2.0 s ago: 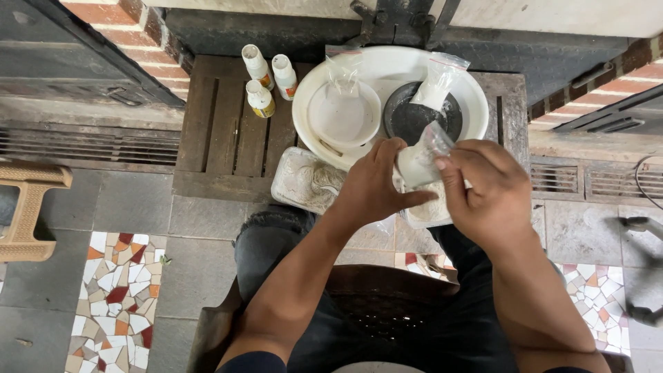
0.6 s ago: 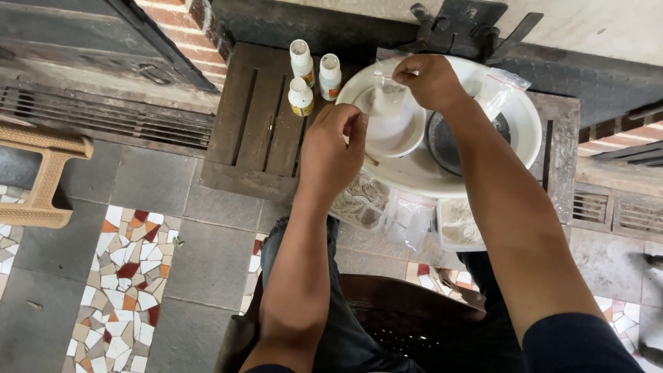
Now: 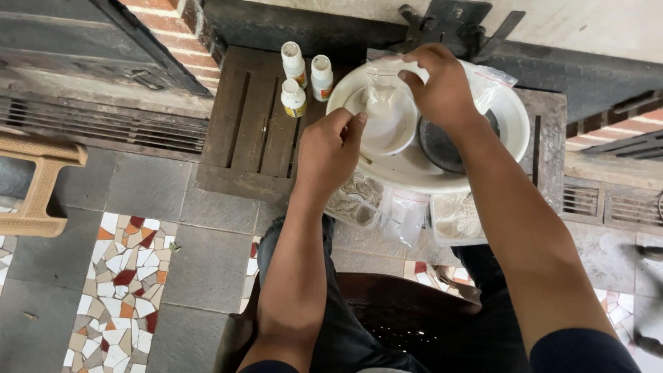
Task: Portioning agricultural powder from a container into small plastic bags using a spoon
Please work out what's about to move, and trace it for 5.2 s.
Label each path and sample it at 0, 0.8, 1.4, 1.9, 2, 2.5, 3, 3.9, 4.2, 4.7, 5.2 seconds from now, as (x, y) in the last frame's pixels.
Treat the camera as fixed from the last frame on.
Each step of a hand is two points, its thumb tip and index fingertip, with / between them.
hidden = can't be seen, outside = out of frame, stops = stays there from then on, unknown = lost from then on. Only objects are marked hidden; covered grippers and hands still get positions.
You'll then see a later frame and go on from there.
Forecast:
clear zip bag with red seal: (402, 219) (402, 219) (402, 219) (402, 219) (402, 219) (403, 220) (420, 213) (472, 208) (508, 209) (502, 207) (476, 195)
left hand: (361, 118)/(345, 144) (368, 121)/(376, 119) (383, 131)/(382, 142) (406, 288)/(384, 298) (390, 283)/(387, 289) (396, 256)/(389, 230) (395, 246)/(391, 247) (446, 246)/(434, 228) (445, 206)/(457, 193) (508, 253)/(485, 154) (481, 211)/(464, 156)
right hand: (403, 72)/(404, 59) (383, 260)/(393, 226) (399, 236)/(394, 208) (402, 219)/(397, 204) (402, 219)/(396, 202) (403, 216)/(401, 211) (430, 197)/(427, 190) (484, 177)/(475, 172) (511, 179)/(504, 175) (466, 181)/(462, 176) (490, 172)/(481, 160)

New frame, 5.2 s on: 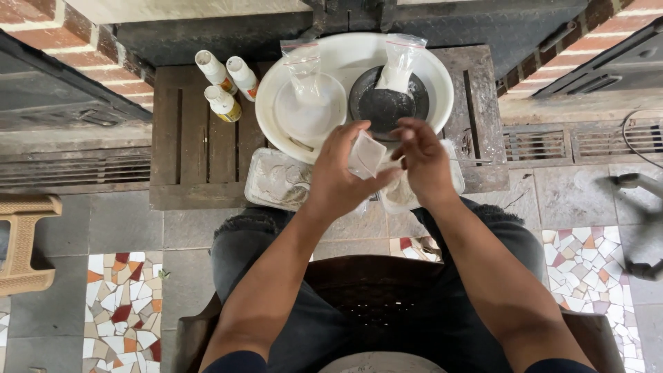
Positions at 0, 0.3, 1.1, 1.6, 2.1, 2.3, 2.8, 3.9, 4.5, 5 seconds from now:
clear zip bag with red seal: (369, 156) (369, 154) (376, 148) (380, 164) (374, 167) (372, 162) (374, 161) (385, 162) stops
metal spoon: (468, 160) (468, 160) (468, 160) (468, 160) (468, 160) (468, 160) (468, 160) (448, 159) (442, 153) (429, 167)
left hand: (396, 172)/(368, 123) (379, 169)/(365, 125) (380, 167)/(359, 122) (396, 186)/(373, 135) (382, 176)/(383, 140) (378, 174)/(377, 135) (380, 177)/(377, 138) (385, 176)/(379, 139) stops
right hand: (409, 134)/(400, 124) (373, 174)/(374, 153) (398, 149)/(391, 153) (385, 156)/(384, 161) (377, 170)/(366, 159) (386, 170)/(368, 153) (370, 179)/(360, 166) (473, 159)/(473, 151) (444, 144)/(443, 148) (436, 156)/(433, 157)

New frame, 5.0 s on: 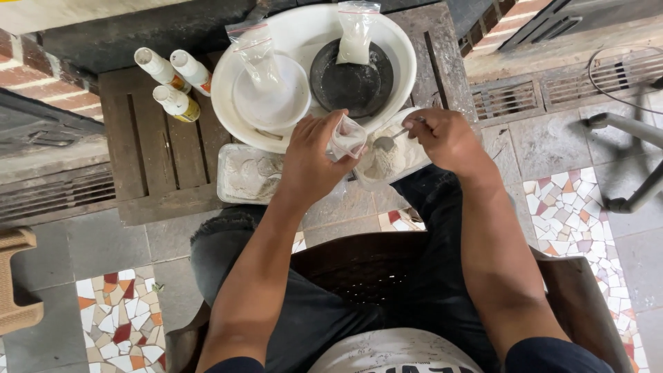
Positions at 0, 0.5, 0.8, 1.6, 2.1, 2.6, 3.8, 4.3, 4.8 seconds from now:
clear zip bag with red seal: (347, 139) (349, 140) (359, 150) (355, 133) (355, 134) (356, 134) (360, 138) (361, 136) (354, 133)
metal spoon: (400, 135) (422, 118) (417, 119) (431, 113) (428, 113) (421, 114) (423, 102) (409, 103) (453, 88)
left hand: (360, 150)/(347, 115) (361, 152)/(348, 116) (371, 160)/(359, 124) (361, 148)/(351, 109) (363, 149)/(351, 112) (361, 149)/(351, 111) (370, 148)/(359, 117) (367, 150)/(356, 115) (371, 140)/(355, 113)
right hand: (406, 123)/(403, 125) (437, 104)/(427, 111) (430, 105)/(423, 117) (460, 90)/(444, 102) (441, 98)/(434, 110) (434, 97)/(425, 111) (456, 82)/(434, 101) (414, 103)/(406, 118) (474, 93)/(473, 95)

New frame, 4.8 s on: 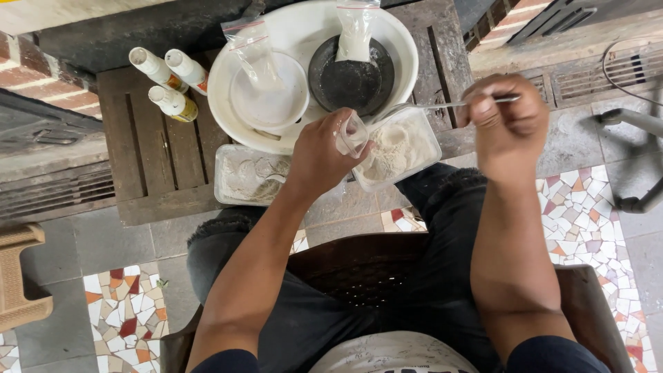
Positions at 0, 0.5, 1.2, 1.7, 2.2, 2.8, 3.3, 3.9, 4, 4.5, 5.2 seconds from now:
clear zip bag with red seal: (352, 136) (377, 150) (392, 147) (434, 121) (421, 127) (416, 128) (394, 137) (389, 130) stops
metal spoon: (445, 105) (428, 117) (462, 110) stops
left hand: (370, 144)/(354, 115) (393, 157)/(380, 126) (399, 152)/(387, 129) (387, 135)/(387, 127) (365, 136)/(394, 125) (367, 140)/(381, 109) (392, 153)/(387, 116) (391, 140)/(385, 110) (391, 143)/(385, 115) (390, 134)/(378, 105) (399, 134)/(382, 109)
right hand: (477, 97)/(476, 100) (444, 118)/(444, 114) (403, 143)/(409, 147) (452, 113)/(453, 129) (439, 112)/(439, 115) (439, 114)/(437, 117) (417, 124)/(413, 124) (390, 137)/(404, 130) (406, 108)/(406, 132) (398, 128)/(402, 139) (396, 134)/(391, 135)

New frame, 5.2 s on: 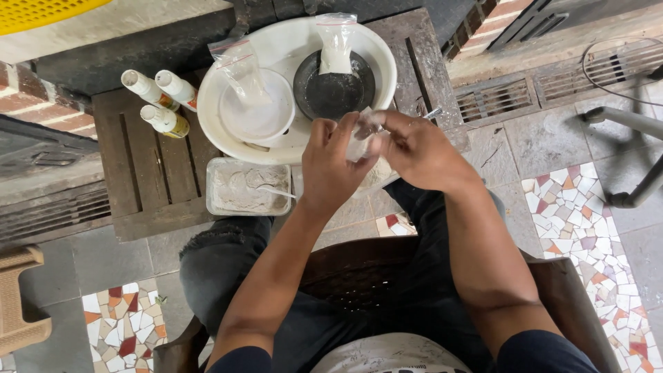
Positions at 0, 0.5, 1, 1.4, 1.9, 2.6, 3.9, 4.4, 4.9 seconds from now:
clear zip bag with red seal: (363, 137) (391, 109) (365, 133) (357, 133) (355, 132) (355, 137) (335, 143) (337, 148) (335, 141)
metal spoon: (428, 115) (428, 115) (428, 115) (428, 115) (428, 115) (428, 115) (383, 130) (385, 135) (389, 128)
left hand: (376, 139)/(358, 117) (368, 166)/(341, 118) (387, 157)/(357, 102) (381, 148)/(359, 110) (377, 151)/(358, 111) (382, 155)/(363, 113) (350, 166)/(342, 125) (352, 168)/(343, 130) (350, 165)/(336, 112)
right hand: (371, 139)/(368, 141) (391, 115)/(401, 117) (363, 136)/(357, 136) (351, 139)/(355, 135) (350, 142)/(359, 135) (352, 152)/(363, 145) (387, 122)/(385, 116) (381, 120)/(380, 122) (395, 111)/(392, 120)

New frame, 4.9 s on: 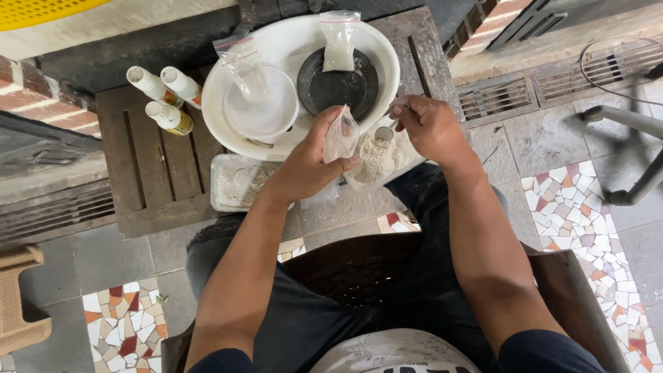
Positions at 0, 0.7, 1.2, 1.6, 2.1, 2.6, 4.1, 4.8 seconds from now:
clear zip bag with red seal: (341, 136) (336, 138) (332, 135) (332, 134) (328, 132) (330, 134) (326, 130) (341, 131)
metal spoon: (394, 123) (400, 116) (387, 126) (388, 127) (387, 125) (400, 118) (404, 119) (434, 106)
left hand: (356, 159)/(342, 107) (353, 159)/(343, 121) (353, 150)/(340, 122) (346, 147)/(337, 120) (346, 144)/(335, 119) (346, 147)/(336, 122) (340, 146)/(328, 114) (346, 144)/(340, 119)
right hand: (399, 107)/(396, 116) (410, 96)/(403, 107) (392, 100)/(392, 118) (397, 99)/(395, 118) (396, 103)/(392, 118) (414, 97)/(404, 102) (419, 95)/(408, 103) (481, 63)/(465, 74)

